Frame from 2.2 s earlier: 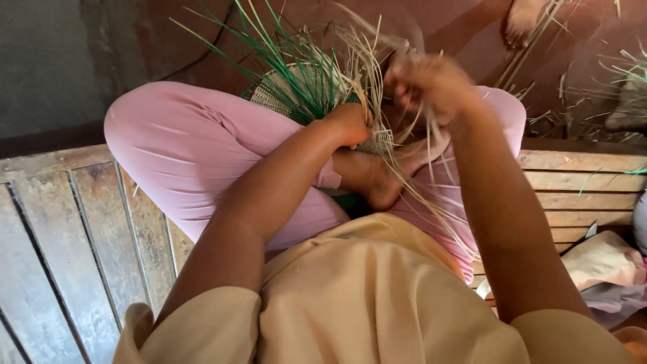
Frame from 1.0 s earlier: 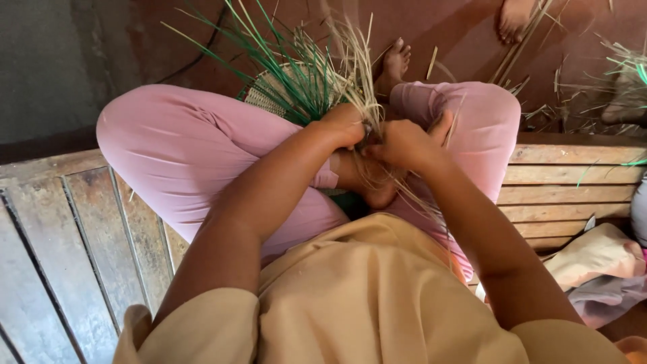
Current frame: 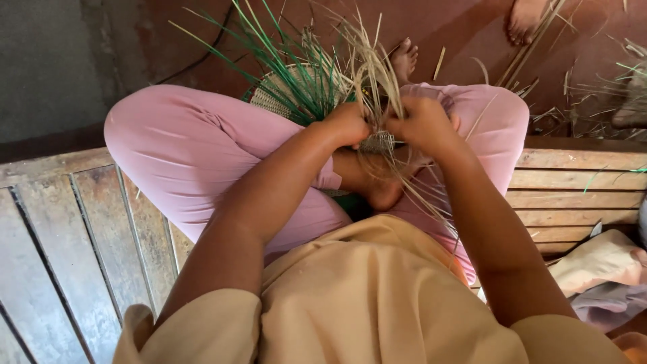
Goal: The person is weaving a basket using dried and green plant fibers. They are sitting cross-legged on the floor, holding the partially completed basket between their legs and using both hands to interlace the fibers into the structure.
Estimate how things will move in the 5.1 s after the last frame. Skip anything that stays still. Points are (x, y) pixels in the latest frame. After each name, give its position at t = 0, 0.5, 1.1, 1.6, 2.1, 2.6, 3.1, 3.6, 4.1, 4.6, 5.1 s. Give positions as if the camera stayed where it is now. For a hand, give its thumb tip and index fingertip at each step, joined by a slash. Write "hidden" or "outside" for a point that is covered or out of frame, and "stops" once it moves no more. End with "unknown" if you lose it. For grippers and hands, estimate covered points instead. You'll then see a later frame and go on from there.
bunch of dried tan fibers: (381, 86) (405, 113) (378, 103) (402, 76) (377, 88) (376, 88) (386, 93) (391, 106) (374, 90) (401, 64) (384, 86)
left hand: (371, 130)/(370, 135) (380, 127)/(369, 142) (374, 132)/(372, 137) (373, 133)/(370, 139) (375, 131)/(368, 140) (372, 130)/(375, 128) (381, 129)/(370, 143) (382, 128)/(383, 131) (365, 146)/(361, 136) (373, 129)/(369, 132) (375, 131)/(378, 130)
right hand: (379, 129)/(384, 119) (393, 152)/(397, 139) (379, 149)/(398, 144) (399, 96)/(400, 106) (381, 124)/(382, 118) (377, 123)/(383, 117) (386, 136)/(387, 128) (392, 147)/(393, 128) (386, 134)/(394, 125) (404, 87)/(422, 83) (387, 121)/(393, 117)

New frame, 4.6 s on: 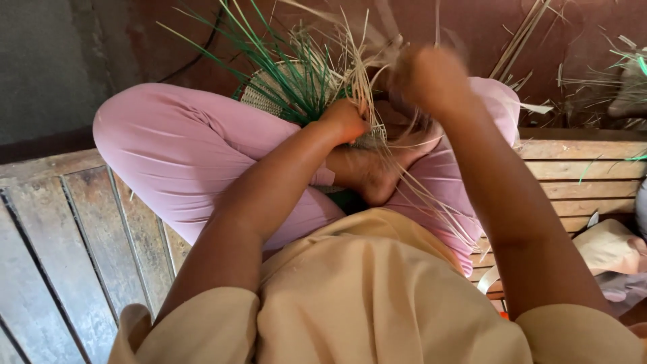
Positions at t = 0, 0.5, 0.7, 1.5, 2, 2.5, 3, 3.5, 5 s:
bunch of dried tan fibers: (389, 59) (374, 81) (372, 82) (401, 87) (364, 92) (386, 67) (376, 82) (380, 94) (379, 56)
left hand: (365, 125)/(361, 127) (367, 127)/(370, 125) (365, 124)/(368, 122) (375, 126)/(375, 127) (358, 129)/(361, 131) (371, 124)/(368, 131) (373, 121)/(374, 121) (378, 127)/(375, 131) (369, 126)/(367, 135)
right hand: (393, 82)/(411, 77) (378, 116)/(384, 113) (375, 115)/(381, 109) (389, 120)/(392, 102) (387, 121)/(388, 112) (392, 100)/(411, 97) (377, 116)/(381, 113) (377, 134)/(382, 124) (411, 66)/(413, 60)

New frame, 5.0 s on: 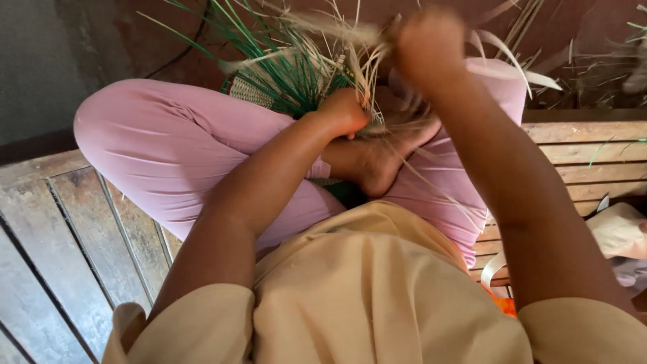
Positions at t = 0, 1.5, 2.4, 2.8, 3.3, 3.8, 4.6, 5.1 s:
bunch of dried tan fibers: (374, 38) (397, 54) (368, 99) (394, 72) (372, 85) (376, 61) (375, 70) (374, 70)
left hand: (365, 114)/(364, 124) (367, 108)/(367, 116) (376, 108)/(374, 111) (377, 119)/(375, 119) (372, 115)/(373, 117) (373, 116)/(371, 115) (372, 107)/(364, 111) (372, 108)/(368, 110)
right hand: (409, 49)/(411, 42) (390, 76)/(390, 68) (375, 149)/(390, 143) (383, 111)/(395, 92) (382, 105)/(394, 100) (378, 89)/(403, 88) (378, 100)/(384, 99) (372, 105)/(386, 102)

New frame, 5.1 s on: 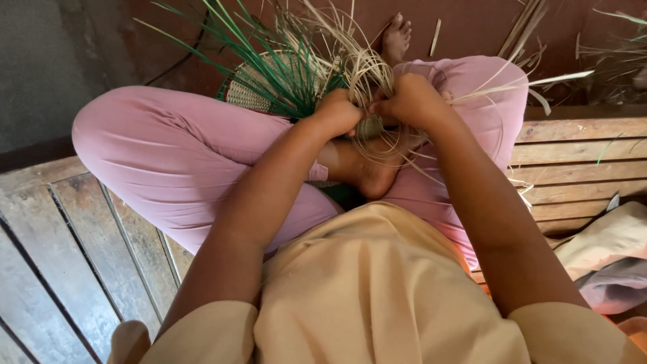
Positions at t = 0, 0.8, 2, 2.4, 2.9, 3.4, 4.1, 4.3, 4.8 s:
bunch of dried tan fibers: (370, 73) (385, 74) (366, 83) (366, 86) (368, 87) (383, 38) (373, 75) (374, 74) (373, 106)
left hand: (368, 111)/(364, 113) (368, 112)/(360, 120) (368, 120)/(367, 113) (364, 139)/(359, 121) (365, 138)/(359, 124) (367, 117)/(364, 125) (372, 116)/(367, 120) stops
right hand: (368, 107)/(383, 104) (381, 111)/(391, 96) (375, 111)/(387, 106) (368, 129)/(386, 119) (371, 115)/(394, 107) (405, 31)/(410, 25) (376, 100)/(384, 91) (375, 101)/(383, 92) (377, 143)/(384, 120)

